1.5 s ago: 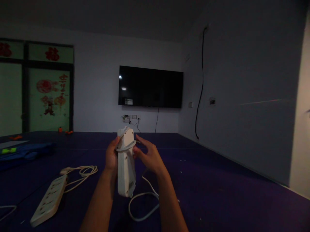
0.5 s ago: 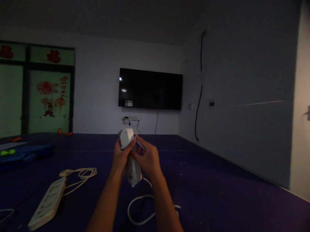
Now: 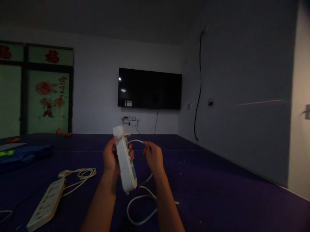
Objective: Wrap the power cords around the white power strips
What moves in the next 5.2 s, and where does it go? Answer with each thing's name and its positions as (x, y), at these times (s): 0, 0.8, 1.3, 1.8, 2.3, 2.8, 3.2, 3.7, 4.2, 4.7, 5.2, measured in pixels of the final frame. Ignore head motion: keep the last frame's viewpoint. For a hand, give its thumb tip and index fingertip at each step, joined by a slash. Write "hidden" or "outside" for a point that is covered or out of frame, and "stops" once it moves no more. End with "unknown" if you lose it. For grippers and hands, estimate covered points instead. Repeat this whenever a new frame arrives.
white power strip with blue sockets and cord: (125, 160) (130, 163) (130, 141) (140, 157) (123, 159) (99, 149) (52, 151) (118, 162) (109, 196) (111, 200) (110, 192)
left hand: (119, 137)/(129, 139) (127, 137)/(142, 145) (135, 139)/(133, 135) (146, 149)/(145, 138) (135, 152)/(129, 146) (102, 136)/(99, 142) (60, 139)/(56, 146) (115, 173)/(118, 159) (106, 202)/(117, 193) (107, 205)/(119, 198) unknown
right hand: (145, 142)/(141, 150) (133, 150)/(137, 148) (135, 146)/(138, 132) (137, 157)/(139, 136) (191, 143)/(184, 136) (153, 155)/(154, 146) (159, 181)/(156, 179) (184, 149)/(178, 155) (190, 138)/(185, 142) (180, 137)/(176, 140) (148, 146)/(146, 141)

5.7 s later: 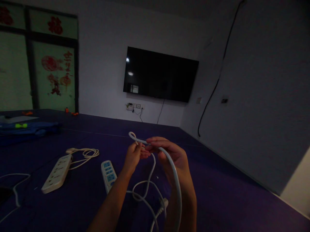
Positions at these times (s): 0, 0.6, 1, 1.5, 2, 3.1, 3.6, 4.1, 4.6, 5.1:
white power strip with blue sockets and cord: (109, 177) (113, 186) (109, 188) (108, 186) (108, 185) (112, 193) (108, 187) (106, 187) (108, 188) (108, 189)
left hand: (141, 140)/(141, 143) (125, 137)/(125, 130) (118, 140)/(129, 122) (115, 130)/(120, 129) (66, 128)/(73, 128) (149, 155)/(143, 154) (97, 126)/(95, 131) (110, 127)/(109, 131) (113, 128)/(109, 131) (107, 127)/(98, 129)
right hand: (159, 153)/(153, 147) (160, 148)/(154, 138) (126, 156)/(132, 133) (150, 152)/(154, 133) (170, 150)/(166, 150) (141, 138)/(141, 129) (117, 181)/(113, 170) (121, 142)/(114, 151) (108, 165)/(111, 176) (100, 169)/(105, 177)

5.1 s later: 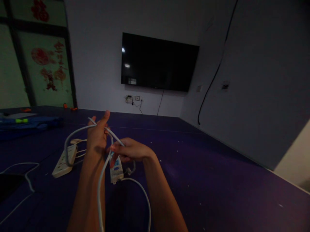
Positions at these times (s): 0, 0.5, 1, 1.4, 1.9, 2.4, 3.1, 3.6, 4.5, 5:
white power strip with blue sockets and cord: (116, 168) (116, 164) (115, 165) (115, 166) (115, 166) (115, 166) (116, 178) (115, 165) (139, 165) (140, 166)
left hand: (108, 113)/(100, 115) (133, 132)/(130, 133) (123, 121)/(124, 127) (85, 119)/(94, 121) (42, 130)/(57, 118) (107, 122)/(100, 117) (82, 118)/(75, 119) (77, 114)/(89, 111) (128, 119)/(132, 117) (71, 119)/(80, 116)
right hand: (106, 150)/(111, 158) (124, 127)/(126, 131) (131, 121)/(124, 125) (126, 129)/(116, 133) (127, 154)/(117, 162) (127, 122)/(117, 130) (87, 182)/(102, 179) (132, 129)/(130, 130) (211, 131)/(205, 124) (164, 139)/(162, 144)

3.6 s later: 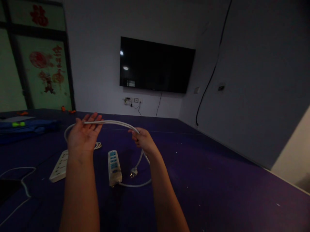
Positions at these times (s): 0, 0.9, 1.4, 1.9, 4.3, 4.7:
white power strip with blue sockets and cord: (114, 168) (138, 167) (139, 168) (139, 168) (181, 181) (180, 179)
left hand: (76, 117)/(88, 114) (127, 121)/(131, 119) (70, 122)/(79, 119) (39, 148)/(41, 141) unknown
right hand: (131, 131)/(129, 132) (207, 132)/(202, 125) (162, 141)/(160, 145) (159, 151)/(157, 153) (184, 196)/(177, 188) (166, 177)/(162, 178)

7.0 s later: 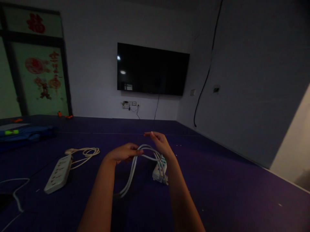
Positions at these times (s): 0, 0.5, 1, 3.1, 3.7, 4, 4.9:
white power strip with blue sockets and cord: (160, 168) (153, 163) (153, 163) (146, 164) (150, 162) (151, 161) (153, 161)
left hand: (146, 153)/(141, 155) (140, 138)/(134, 146) (148, 144)/(145, 148) (138, 134)/(139, 144) (141, 138)/(141, 143) (143, 138)/(146, 145) (143, 139)/(143, 145)
right hand: (149, 132)/(144, 135) (140, 143)/(141, 136) (147, 140)/(147, 135) (139, 153)/(134, 148) (141, 141)/(136, 142) (150, 131)/(145, 130) (141, 146)/(144, 142)

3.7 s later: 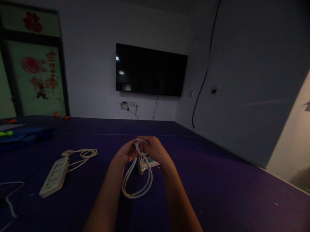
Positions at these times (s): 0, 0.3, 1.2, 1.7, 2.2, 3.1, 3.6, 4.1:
left hand: (140, 139)/(140, 144) (142, 139)/(145, 146) (141, 140)/(142, 146) (142, 141)/(148, 146) (146, 143)/(150, 145) (133, 131)/(140, 140) (136, 137)/(134, 140) (140, 141)/(137, 144)
right hand: (140, 142)/(134, 143) (149, 132)/(144, 131) (139, 148)/(143, 143) (147, 136)/(145, 138) (159, 131)/(153, 129) (139, 153)/(132, 152) (154, 147)/(149, 146) (150, 154)/(144, 147)

